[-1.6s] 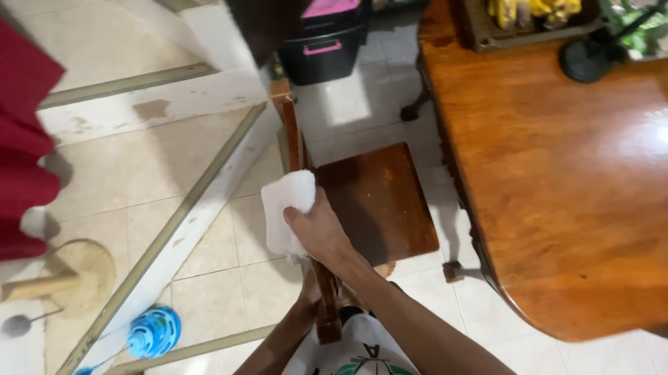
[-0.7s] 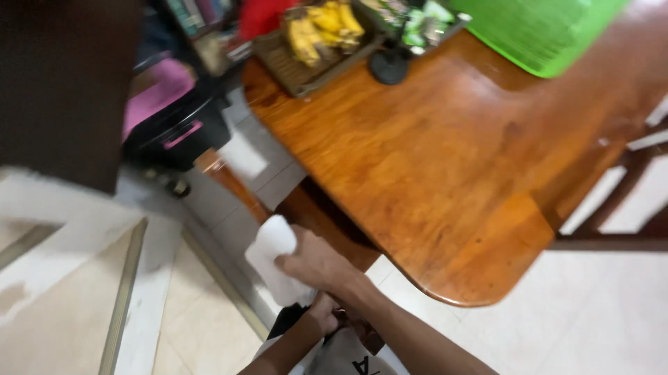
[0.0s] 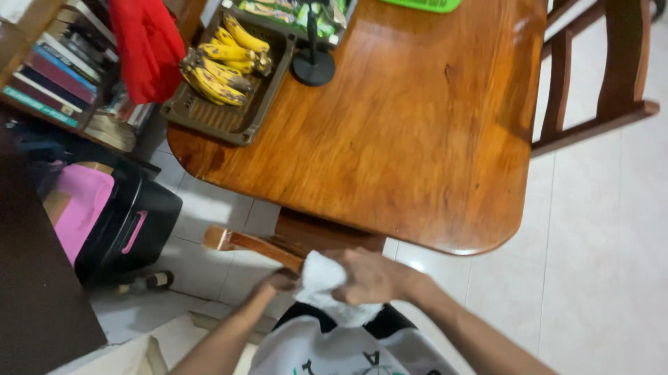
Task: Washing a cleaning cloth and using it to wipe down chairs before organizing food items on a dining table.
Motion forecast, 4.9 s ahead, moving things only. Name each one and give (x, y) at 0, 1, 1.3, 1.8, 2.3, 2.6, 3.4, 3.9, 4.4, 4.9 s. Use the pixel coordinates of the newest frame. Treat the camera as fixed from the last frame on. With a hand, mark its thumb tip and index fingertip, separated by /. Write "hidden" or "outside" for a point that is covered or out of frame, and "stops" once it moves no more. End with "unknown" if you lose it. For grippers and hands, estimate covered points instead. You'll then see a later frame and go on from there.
white cleaning cloth: (329, 286) (321, 280) (347, 234) stops
wooden dining chair: (318, 255) (318, 259) (320, 259) (323, 257) (327, 238) (332, 242) (331, 234) (326, 234) (316, 230) (484, 195)
left hand: (286, 258)/(294, 268) (258, 232)/(262, 239) (247, 255)/(253, 237) (259, 249)/(259, 244) (250, 240)/(256, 225) (252, 242)/(254, 239) (270, 212)/(269, 198) (237, 199)/(258, 195) (252, 229)/(270, 232) (252, 252)/(260, 253)
right hand: (336, 296)/(316, 268) (355, 305)/(335, 266) (442, 251)/(444, 250) (405, 290)/(403, 285) (415, 267)/(397, 269) (414, 265)/(406, 263) (415, 261)/(410, 257) (408, 259)/(406, 255) (406, 254)/(406, 259) (507, 249)/(493, 259)

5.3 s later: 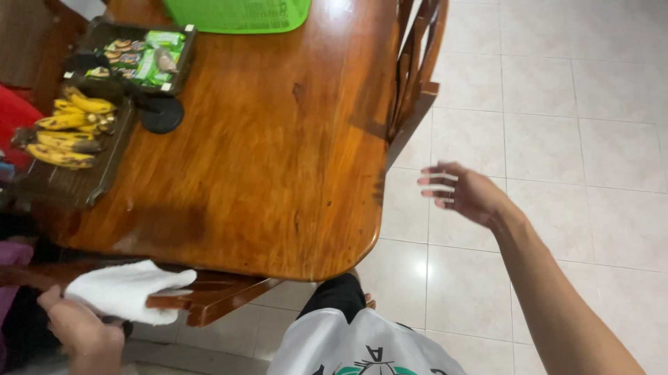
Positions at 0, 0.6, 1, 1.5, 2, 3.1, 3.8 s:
white cleaning cloth: (127, 291) (128, 297) (136, 299) (138, 305) (143, 315) (184, 263) hidden
wooden dining chair: (415, 73) (415, 73) (429, 42) (430, 38) (428, 33) (425, 34) (418, 25)
left hand: (51, 293)/(76, 290) (97, 295)/(100, 298) (99, 302)/(101, 306) (103, 304)/(105, 311) (108, 312)/(105, 324) (152, 192)/(111, 203) outside
right hand: (446, 164)/(423, 172) (472, 35)/(462, 53) (449, 2)/(418, 33) outside/(415, 34) outside/(421, 34) outside/(420, 20) outside

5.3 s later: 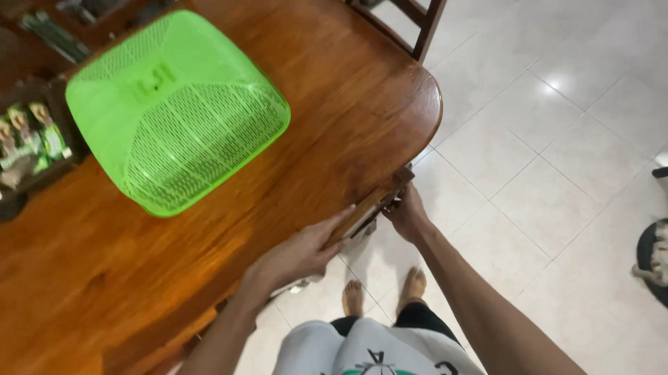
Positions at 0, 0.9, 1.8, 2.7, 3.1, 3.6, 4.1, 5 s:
wooden dining chair: (350, 229) (339, 230) (356, 188) stops
wooden dining chair: (405, 23) (405, 23) (405, 23) (405, 23) (405, 23) (392, 19) (390, 16) (389, 1)
left hand: (347, 242)/(351, 203) (354, 241)/(350, 205) (404, 114)/(373, 123) (447, 62)/(440, 69) (420, 51)/(422, 47) (419, 41)/(416, 42) (420, 75)/(411, 75) (418, 78)/(409, 79)
right hand: (402, 173)/(386, 179) (390, 173)/(380, 179) (419, 151)/(402, 168) outside outside outside outside outside

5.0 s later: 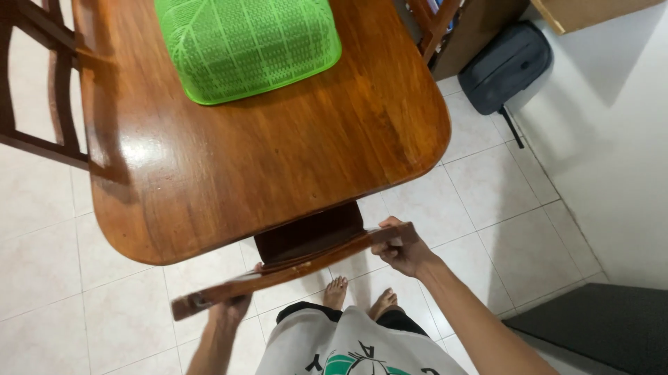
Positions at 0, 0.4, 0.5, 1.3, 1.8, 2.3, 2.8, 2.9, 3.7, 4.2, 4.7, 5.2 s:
wooden dining chair: (303, 260) (302, 254) (304, 255) (357, 192) stops
wooden dining chair: (433, 26) (433, 26) (433, 26) (433, 26) (433, 26) (433, 26) (433, 26) (433, 26) outside outside outside outside
green mesh food cover: (248, 31) (248, 31) (248, 31) (248, 31) (248, 31) (239, 6) (236, 7) (236, 5) outside stops
left hand: (226, 270)/(246, 267) (225, 270)/(246, 273) (226, 272)/(246, 272) (393, 267)/(392, 264) (488, 139)/(475, 142) (342, 14)/outside (324, 28)/outside (322, 28)/outside (419, 52)/(417, 54) (419, 83)/(411, 81) (400, 52)/(394, 41) (409, 25)/(400, 6)
right hand: (384, 222)/(386, 235) (386, 216)/(386, 228) (386, 215)/(383, 229) (452, 216)/(436, 223) (495, 142)/(478, 150) (512, 63)/(493, 73) (510, 4)/(495, 17) outside/(493, 5) outside outside outside outside

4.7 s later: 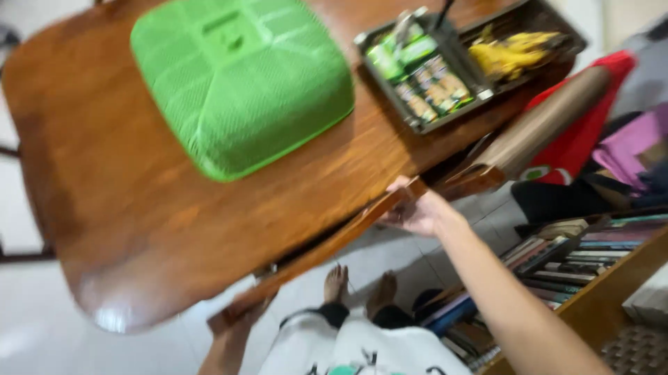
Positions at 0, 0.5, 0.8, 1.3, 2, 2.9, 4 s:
wooden dining chair: (318, 253) (321, 259) (312, 261) (304, 262) stops
wooden chair with draped backrest: (532, 130) (532, 130) (532, 130) (532, 130) (547, 127) (561, 126) (563, 131)
left hand: (254, 253)/(273, 244) (238, 254)/(260, 236) (232, 266)/(249, 250) (280, 307)/(283, 300) (405, 192)/(430, 198) (421, 190)/(456, 188) (464, 184)/(460, 159)
right hand: (392, 186)/(389, 194) (396, 190)/(392, 199) (392, 188)/(382, 203) (509, 200)/(500, 227) (608, 80)/(557, 92) (577, 92)/(575, 96) (549, 97)/(518, 106)

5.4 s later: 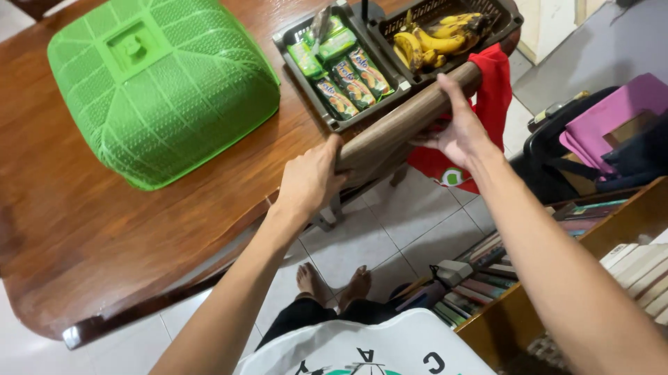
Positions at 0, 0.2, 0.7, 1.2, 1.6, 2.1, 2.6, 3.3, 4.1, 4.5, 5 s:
wooden dining chair: (183, 279) (183, 279) (183, 279) (189, 267) (201, 269) (204, 252) stops
small clear plastic packet: (320, 25) (320, 25) (320, 25) (320, 25) (320, 25) (320, 25) (320, 25) (319, 14) (317, 0) outside (342, 31)
left hand: (350, 177)/(334, 148) (331, 170)/(297, 133) (120, 338)/(150, 331) (141, 284)/(162, 255) (148, 288)/(176, 265) (28, 234)/(49, 232) (108, 125)/(106, 141) (167, 101)/(118, 79) (343, 96)/(339, 86) (355, 97)/(345, 90) (328, 83)/(310, 67)
right hand: (443, 84)/(428, 95) (426, 113)/(442, 120) (266, 229)/(235, 185) (279, 220)/(269, 204) (274, 221)/(269, 198) (232, 78)/(250, 52) (222, 56)/(241, 45) (303, 40)/(290, 29) outside outside (346, 51)/(341, 26)

